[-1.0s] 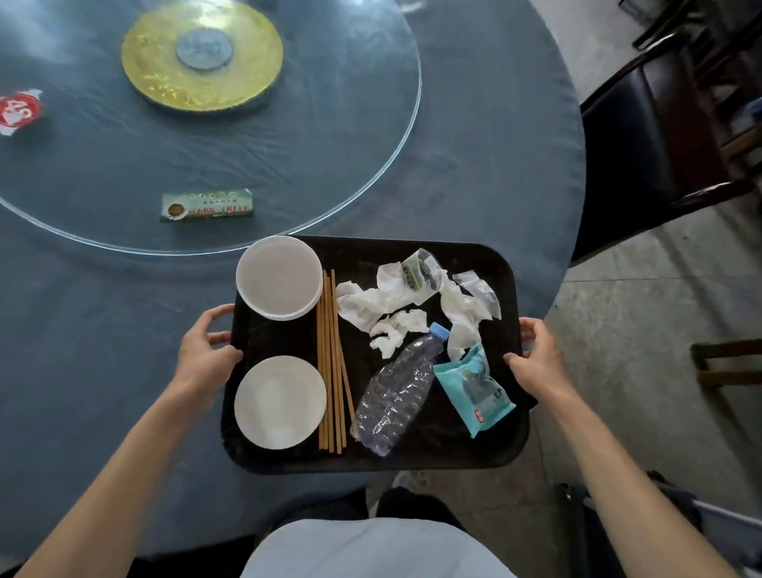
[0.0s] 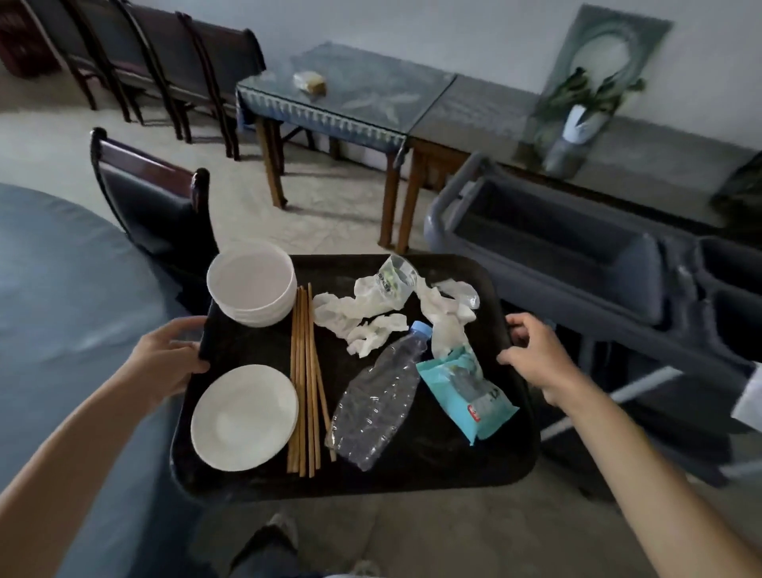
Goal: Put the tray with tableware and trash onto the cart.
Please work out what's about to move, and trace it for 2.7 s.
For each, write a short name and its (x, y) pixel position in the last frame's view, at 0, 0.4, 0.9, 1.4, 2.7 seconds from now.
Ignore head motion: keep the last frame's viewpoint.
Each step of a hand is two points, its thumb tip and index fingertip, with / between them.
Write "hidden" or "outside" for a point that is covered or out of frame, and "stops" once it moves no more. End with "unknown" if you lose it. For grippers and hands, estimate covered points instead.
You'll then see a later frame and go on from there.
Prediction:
black tray with tableware and trash: (357, 367) (493, 291) (562, 230) (561, 241) (556, 238)
left hand: (196, 376)/(213, 332) (365, 249)/(383, 221) (468, 181)/(489, 164) (479, 197)/(485, 185) (495, 175)/(484, 190)
right hand: (498, 360)/(500, 325) (629, 323)/(634, 296) (671, 278)/(686, 260) (659, 275)/(663, 262) (653, 253)/(657, 255)

